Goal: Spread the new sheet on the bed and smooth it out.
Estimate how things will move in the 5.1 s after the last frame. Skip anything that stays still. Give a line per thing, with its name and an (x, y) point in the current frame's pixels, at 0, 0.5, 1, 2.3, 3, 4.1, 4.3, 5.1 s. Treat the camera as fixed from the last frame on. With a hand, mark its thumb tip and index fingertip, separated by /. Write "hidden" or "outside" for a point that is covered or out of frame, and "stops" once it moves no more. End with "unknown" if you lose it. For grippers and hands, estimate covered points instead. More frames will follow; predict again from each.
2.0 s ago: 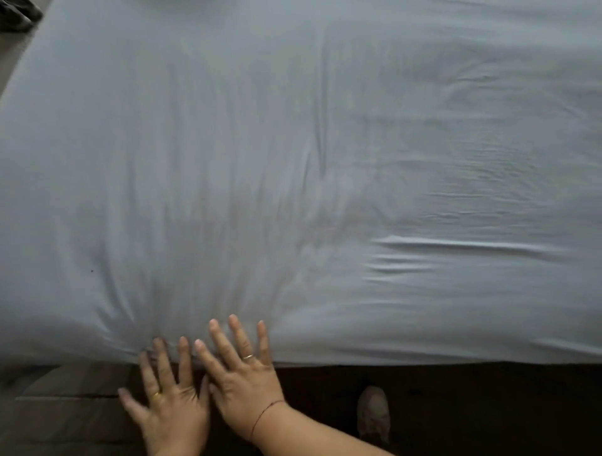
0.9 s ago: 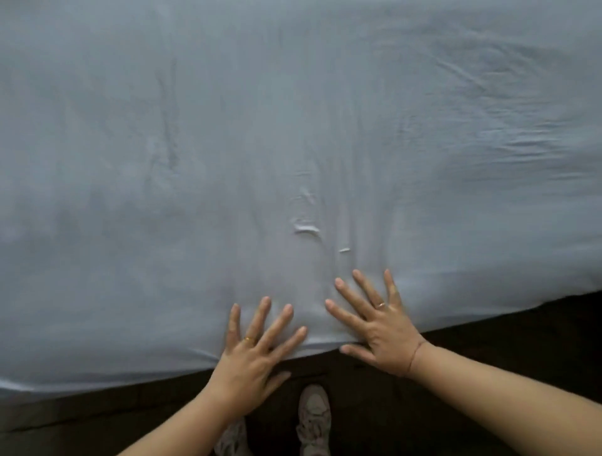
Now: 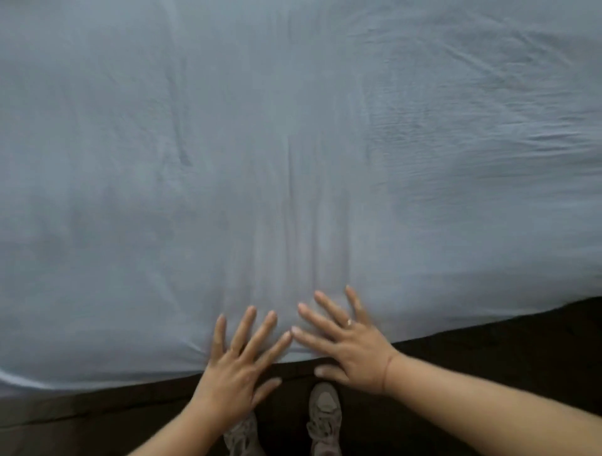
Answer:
light gray-blue bed sheet: (296, 174) (311, 185) (308, 181) (312, 123) (312, 154) (117, 159) (10, 173) outside
left hand: (274, 374)/(282, 329) (278, 345)/(279, 337) (219, 297)/(244, 303) (197, 261)/(217, 229) (228, 315)/(228, 305) (41, 254)/(0, 225) outside outside
right hand: (316, 363)/(299, 320) (388, 334)/(395, 319) (409, 268)/(389, 288) (442, 222)/(421, 210) (405, 292)/(402, 290) (241, 204)/(273, 180) (45, 236)/(91, 195) outside/(10, 407)

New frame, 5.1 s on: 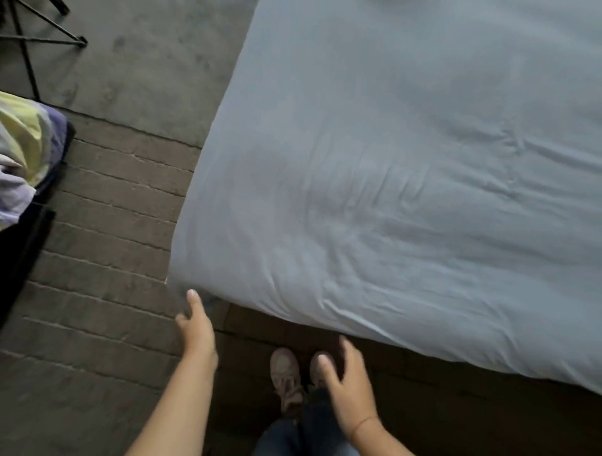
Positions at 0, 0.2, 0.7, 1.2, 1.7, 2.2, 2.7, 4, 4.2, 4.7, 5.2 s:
light gray-blue bed sheet: (414, 174) (423, 184) (420, 197) (438, 159) (469, 130) (427, 172) (459, 165) (450, 141) (407, 144) (346, 148) (345, 133)
left hand: (191, 291)/(184, 312) (264, 285)/(263, 300) (223, 257)/(245, 259) (224, 210)/(242, 192) (229, 190)/(234, 169) (218, 277)/(217, 265) (207, 274)/(180, 283) (244, 245)/(179, 222) (226, 257)/(178, 222) (196, 233)/(204, 241) (185, 232)/(221, 240)
right hand: (321, 354)/(339, 334) (385, 325)/(381, 335) (425, 288)/(396, 287) (467, 272)/(436, 255) (467, 255)/(457, 245) (395, 308)/(386, 302) (430, 332)/(451, 359) (383, 315)/(397, 345) (273, 277)/(277, 303) (214, 250)/(198, 253) (193, 249)/(192, 246)

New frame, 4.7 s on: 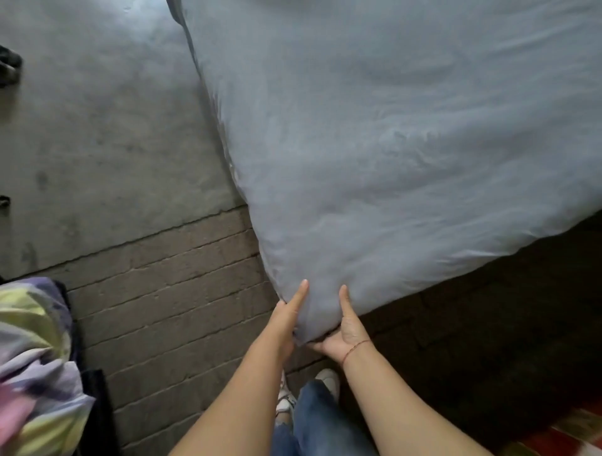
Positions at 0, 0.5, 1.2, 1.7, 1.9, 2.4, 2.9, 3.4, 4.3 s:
light gray-blue bed sheet: (395, 136) (408, 124) (400, 126) (415, 64) (406, 41) (364, 58) (336, 45) (347, 17) (351, 46)
left hand: (308, 281)/(306, 286) (334, 279)/(333, 272) (301, 308)/(293, 317) (267, 275)/(249, 282) (253, 216)/(248, 232) (254, 126)/(249, 165) (252, 111)/(265, 139) (269, 50)/(302, 94) (242, 150)/(244, 147)
right hand: (336, 283)/(312, 298) (357, 285)/(320, 291) (327, 300)/(340, 307) (335, 302)/(327, 335) (318, 266)/(303, 301) (306, 219)/(281, 234) (302, 209)/(309, 219) (352, 197)/(367, 195) (288, 214)/(277, 238)

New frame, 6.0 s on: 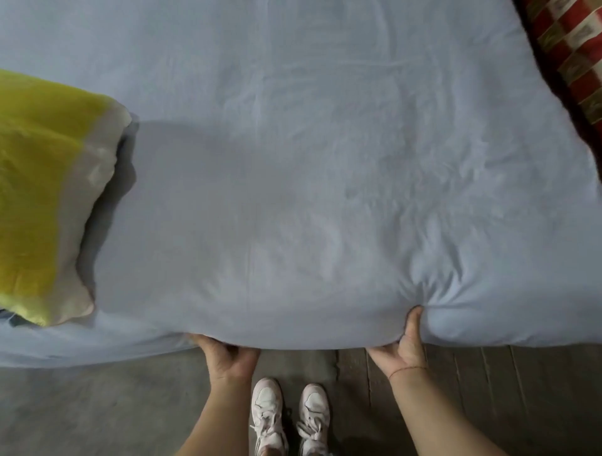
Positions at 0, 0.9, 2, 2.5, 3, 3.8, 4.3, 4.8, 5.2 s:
light gray-blue bed sheet: (315, 169) (195, 149) (148, 94) (149, 82) (137, 115) (142, 108) (80, 97) outside outside
left hand: (193, 313)/(232, 293) outside/(3, 340) outside unknown
right hand: (413, 293)/(385, 292) (158, 319)/(143, 336) (129, 286)/(124, 289) (53, 287)/(90, 266) (95, 303)/(137, 284) (165, 293)/(155, 274) (78, 305)/(141, 299) outside outside

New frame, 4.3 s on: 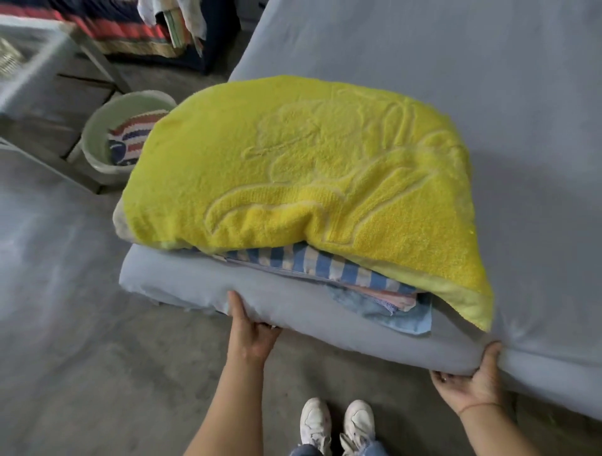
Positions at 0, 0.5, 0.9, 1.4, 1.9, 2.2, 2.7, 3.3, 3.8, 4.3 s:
light gray-blue bed sheet: (489, 141) (381, 46) (276, 52) (275, 58) (260, 58) (263, 44) (257, 25) (226, 17) (244, 5) (252, 2)
left hand: (234, 286)/(264, 287) (130, 246)/(171, 274) (116, 242)/(157, 257) (111, 199)/(152, 206) (130, 249)/(159, 247) (141, 256)/(157, 262) (109, 175)/(127, 194) (179, 136)/(195, 174) (211, 140)/(213, 153) (184, 113)/(212, 139)
right hand: (508, 342)/(462, 331) (277, 313)/(266, 336) (213, 267)/(229, 273) (215, 247)/(242, 242) (214, 273)/(240, 270) (228, 269)/(226, 293) (118, 244)/(115, 262) (118, 214)/(153, 235) (125, 223)/(173, 238) (152, 253)/(171, 247)

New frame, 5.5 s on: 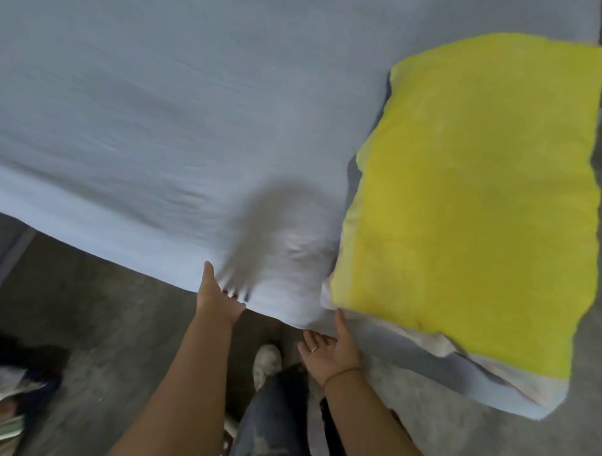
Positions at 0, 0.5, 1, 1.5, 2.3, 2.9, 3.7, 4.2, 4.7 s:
light gray-blue bed sheet: (207, 132) (191, 128) (182, 129) (168, 125) (102, 93) (103, 97) (103, 103) (107, 98) (41, 65)
left hand: (214, 258)/(232, 270) (202, 242)/(225, 250) (200, 233)/(216, 231) (204, 254)/(205, 262) (45, 180)/(73, 206) (26, 171)/(51, 182) (36, 180)/(53, 178) (43, 190)/(49, 206) outside
right hand: (330, 311)/(313, 317) (320, 274)/(320, 272) (310, 269)/(314, 257) (305, 275)/(302, 288) (153, 229)/(160, 248) (162, 208)/(162, 225) (114, 204)/(158, 209) (157, 225)/(158, 243) (16, 181)/(16, 199)

